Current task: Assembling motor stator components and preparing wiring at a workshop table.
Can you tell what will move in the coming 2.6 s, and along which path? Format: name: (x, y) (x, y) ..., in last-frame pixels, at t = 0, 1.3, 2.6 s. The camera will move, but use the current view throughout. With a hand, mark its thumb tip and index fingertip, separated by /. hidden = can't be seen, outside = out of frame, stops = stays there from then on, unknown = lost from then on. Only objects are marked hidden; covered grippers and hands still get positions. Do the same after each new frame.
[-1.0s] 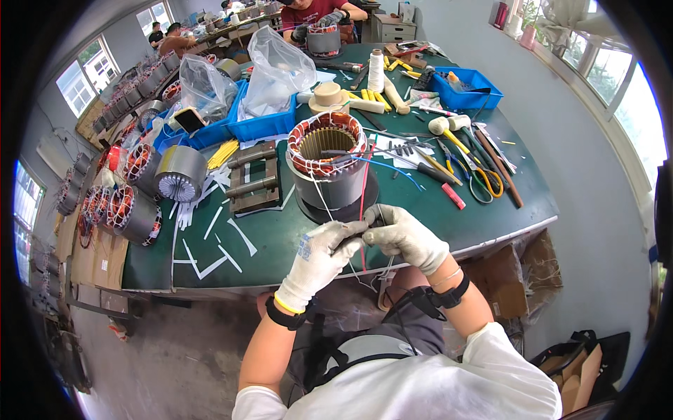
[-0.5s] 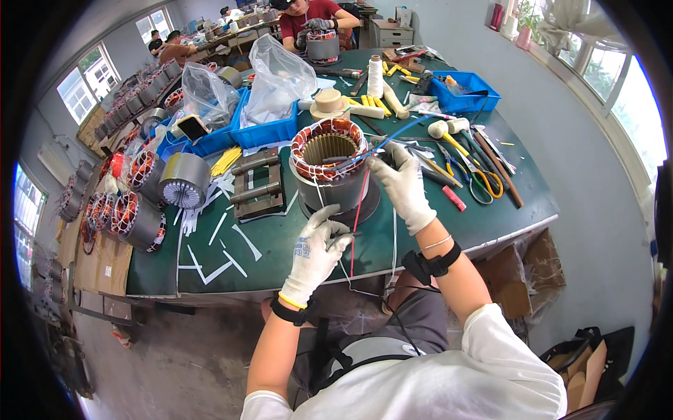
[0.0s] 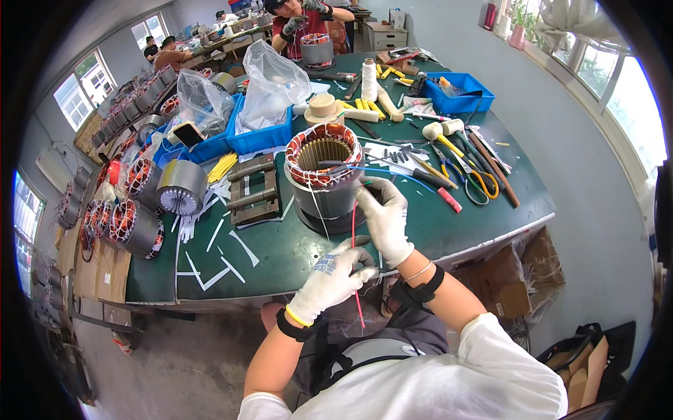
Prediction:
red lead wire: (354, 257) (324, 184) (393, 187)
left hand: (373, 271)/(367, 260) (313, 192)/(310, 187) (290, 165)/(287, 157)
right hand: (358, 189)/(360, 181) (358, 180)/(344, 174) (446, 189)/(449, 184)

